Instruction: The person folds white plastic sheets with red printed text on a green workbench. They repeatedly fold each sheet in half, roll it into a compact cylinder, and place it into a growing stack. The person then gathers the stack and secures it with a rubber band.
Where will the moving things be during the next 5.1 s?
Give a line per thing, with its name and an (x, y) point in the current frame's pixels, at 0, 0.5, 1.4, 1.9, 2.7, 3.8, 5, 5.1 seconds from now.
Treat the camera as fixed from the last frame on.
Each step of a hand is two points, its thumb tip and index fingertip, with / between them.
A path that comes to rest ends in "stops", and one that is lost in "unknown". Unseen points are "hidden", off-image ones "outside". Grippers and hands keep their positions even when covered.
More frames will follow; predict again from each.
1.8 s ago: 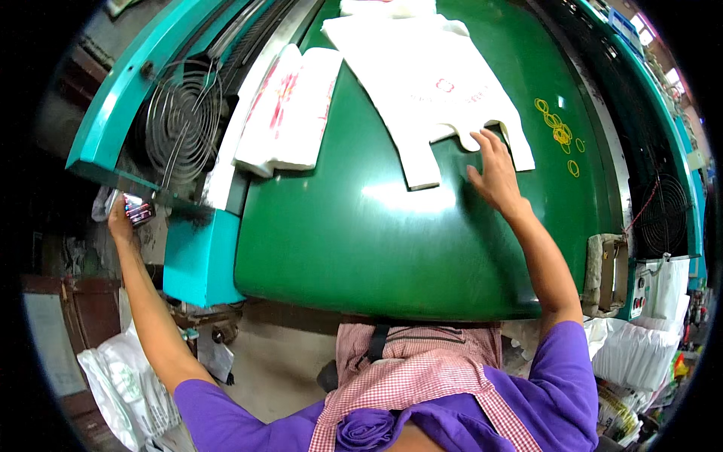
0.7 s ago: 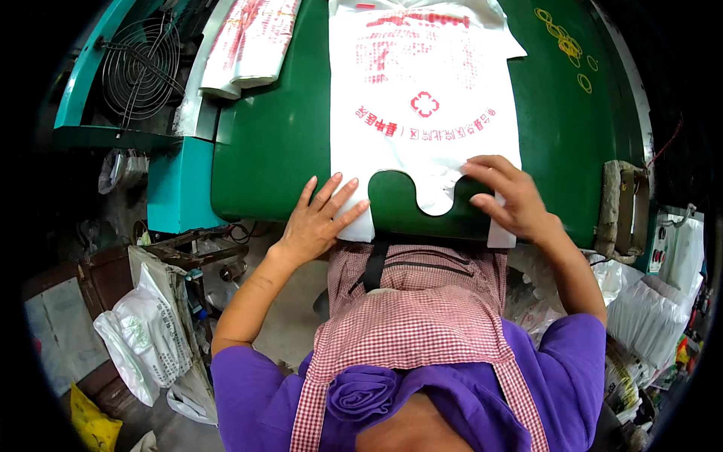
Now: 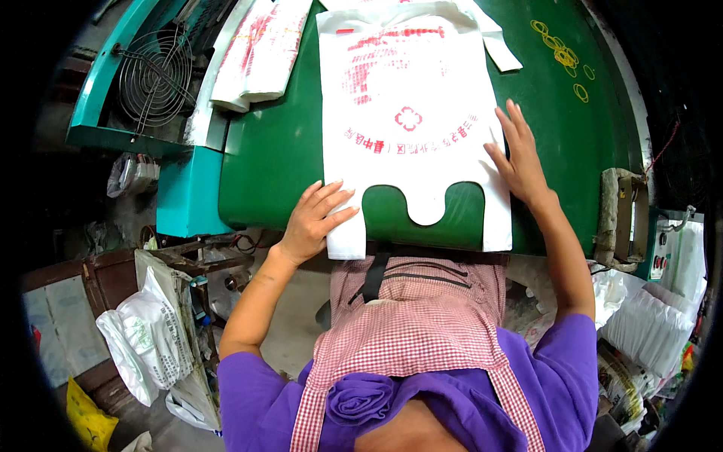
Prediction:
white printed plastic bag bundle: (407, 113) (398, 123) (393, 109) (406, 121) (418, 186) (414, 124) (320, 66) (282, 55)
left hand: (341, 219)/(353, 208) (346, 185)/(349, 174) (389, 127)/(383, 106) (371, 180)/(387, 165) (380, 215)/(403, 191) (401, 115)/(402, 93) (307, 61)/(306, 34) (311, 93)/(312, 63)
right hand: (483, 151)/(497, 112) (497, 233)/(482, 217) (415, 180)/(424, 129) (493, 153)/(467, 144) (463, 216)/(459, 191) (453, 118)/(451, 99) (320, 78)/(334, 37) (332, 82)/(323, 52)

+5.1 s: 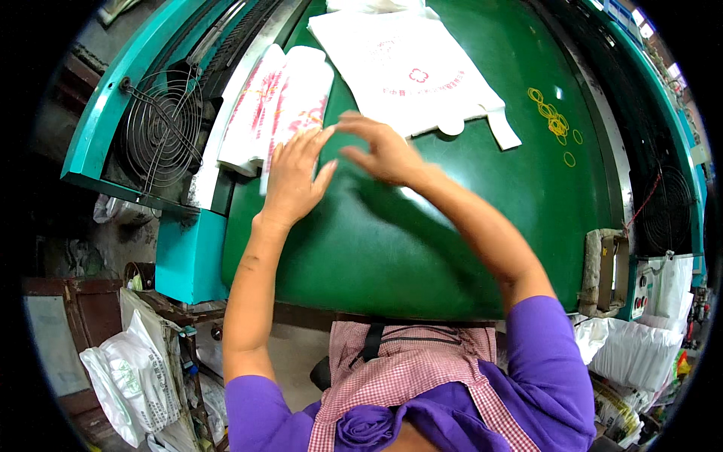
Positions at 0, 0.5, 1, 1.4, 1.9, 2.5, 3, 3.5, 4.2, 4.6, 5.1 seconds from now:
white printed plastic bag bundle: (412, 73) (428, 159) (439, 208) (438, 205) (441, 186) (450, 192) (438, 191) (439, 197) (428, 260) (440, 252) (439, 264)
left hand: (327, 165)/(330, 133) (378, 286)/(391, 238) (350, 286)/(359, 283) (349, 278)/(355, 266) (357, 242)/(362, 232) (407, 235)/(407, 224) (405, 310)/(433, 287) (426, 244)/(435, 219) (392, 295)/(398, 279) (412, 261)/(419, 251) (414, 240)/(409, 224)
right hand: (348, 155)/(342, 121) (453, 235)/(448, 227) (501, 321)/(510, 283) (512, 274)/(532, 237) (528, 253)/(526, 229) (482, 294)/(480, 284) (445, 256)/(448, 225) (442, 276)/(452, 227) (482, 300)/(473, 276) (505, 282)/(488, 264) (491, 252)/(492, 244)

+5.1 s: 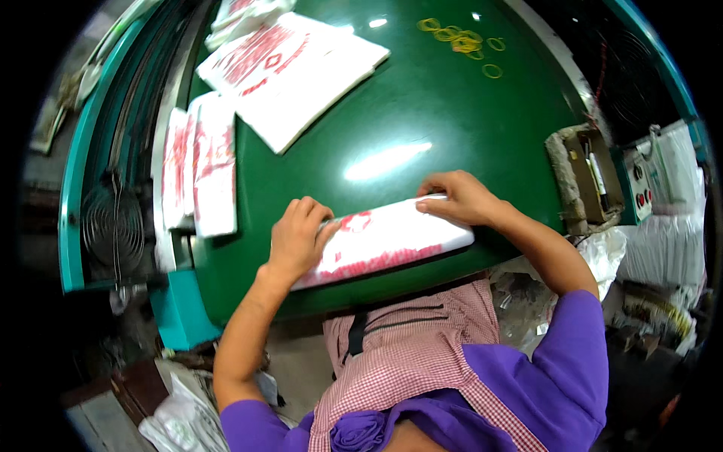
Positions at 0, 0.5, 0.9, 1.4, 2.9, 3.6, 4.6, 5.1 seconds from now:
white printed plastic bag bundle: (378, 240) (392, 264) (371, 209) (338, 286) (227, 150) stops
white printed plastic bag bundle: (288, 73) (288, 73) (288, 73) (288, 73) (354, 158) (366, 121) (378, 187) (374, 199)
white plastic offcut: hidden hidden hidden (269, 125) (398, 237) (513, 252) hidden hidden
yellow rubber band: (493, 71) (461, 80) (427, 115) (321, 237) (221, 156) hidden hidden hidden
left hand: (337, 228)/(329, 215) (377, 294)/(367, 266) (343, 241)/(349, 206) (352, 264)/(348, 230) (337, 231)/(327, 200) (389, 187)/(392, 163) (313, 310)/(325, 278) (364, 244)/(361, 236)
right hand: (421, 208)/(426, 198) (458, 84)/(462, 86) (417, 186)/(406, 199) (381, 233)/(383, 223) (431, 249)/(405, 204) (512, 249)/(517, 212) (510, 274)/(515, 247) (467, 267)/(457, 254)

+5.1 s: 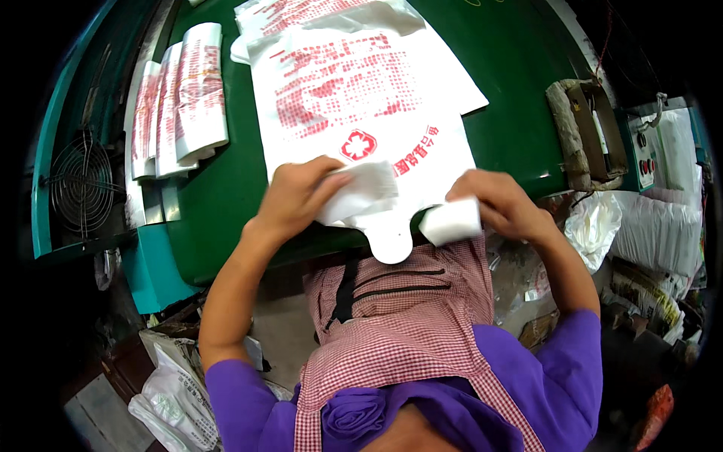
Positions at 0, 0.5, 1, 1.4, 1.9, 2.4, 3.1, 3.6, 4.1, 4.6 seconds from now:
white printed plastic bag bundle: (356, 124) (348, 122) (331, 111) (369, 176) (367, 175) (363, 192) (382, 214) (383, 100) (328, 207) (209, 79)
yellow rubber band: hidden hidden hidden hidden hidden hidden (470, 10) (437, 51) (300, 265) (245, 157)
left hand: (344, 181)/(341, 173) (358, 214)/(372, 188) (346, 184)/(350, 147) (334, 235)/(345, 218) (328, 194)/(341, 176) (323, 224)/(326, 195) (359, 250)/(353, 223) (346, 145)/(362, 111) (317, 192)/(304, 163) (250, 121)/(231, 90)
right hand: (463, 211)/(451, 196) (387, 161)/(377, 125) (390, 183)/(383, 141) (457, 150)/(441, 131) (452, 177)/(417, 181) (434, 211)/(432, 187) (473, 14)/(478, 16) (426, 107)/(403, 69) (415, 274)/(366, 242) (242, 99)/(242, 88)

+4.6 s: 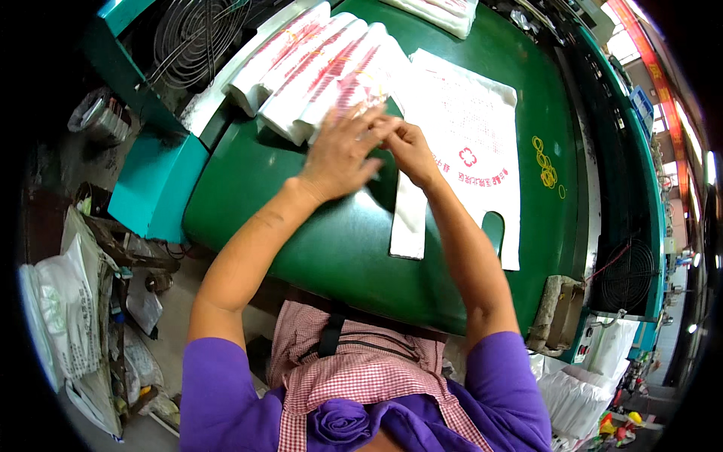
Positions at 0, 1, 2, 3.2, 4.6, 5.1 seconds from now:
white printed plastic bag bundle: (463, 147) (436, 223) (434, 217) (428, 257) (441, 205) (404, 217)
yellow rubber band: (407, 210) (381, 79) stops
left hand: (369, 156)/(387, 122) (321, 284)/(348, 277) (413, 239)/(406, 230) (401, 247)/(417, 246) (400, 195)/(403, 183) (369, 220)/(378, 196)
right hand: (379, 134)/(378, 122) (456, 331)/(463, 304) (452, 263)/(457, 230) (462, 295)/(449, 279) (481, 195)/(483, 186) (534, 244)/(540, 193)

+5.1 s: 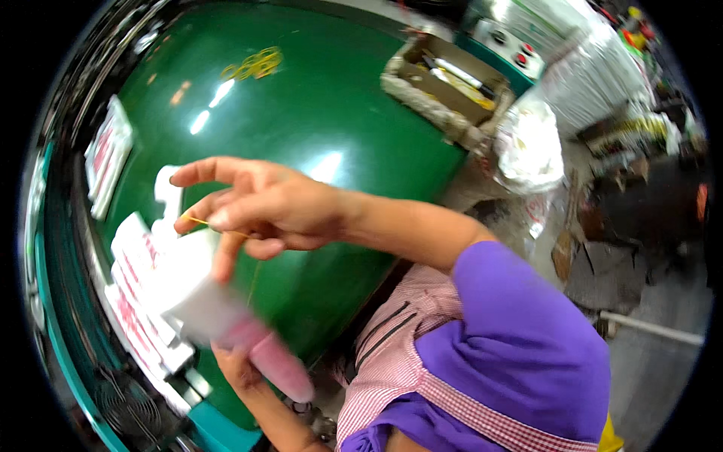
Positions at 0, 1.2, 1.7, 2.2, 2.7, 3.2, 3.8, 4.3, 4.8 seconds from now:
white printed plastic bag bundle: (232, 316) (216, 318) (215, 312) (230, 310) (219, 260) (146, 272) (143, 262) (138, 276) (150, 273)
loose stack of white printed plastic bags: (108, 156) (108, 156) (108, 156) (108, 156) (108, 156) (108, 156) (116, 158) (153, 154) (209, 180)
white plastic offcut: (168, 192) (528, 191) (518, 149) hidden hidden hidden hidden hidden hidden
yellow rubber band: (209, 224) (212, 317) (210, 308) (227, 304) (227, 250) (138, 257) (142, 266) (136, 268) (141, 260)
left hand: (240, 330)/(226, 313) (200, 322)/(196, 312) (190, 326)/(188, 319) (209, 322)/(202, 316) (215, 264)/(207, 251) (201, 295)/(187, 282) (209, 296)/(199, 287) (198, 290)/(188, 281) (198, 289)/(188, 277)
right hand: (225, 244)/(183, 204) (548, 180)/(535, 161) (502, 161)/(498, 152) (535, 166)/(533, 161) (265, 261)/(248, 211) (164, 242)/(155, 234) (128, 168)/(131, 154) (212, 150)/(214, 129) (262, 206)/(243, 202)

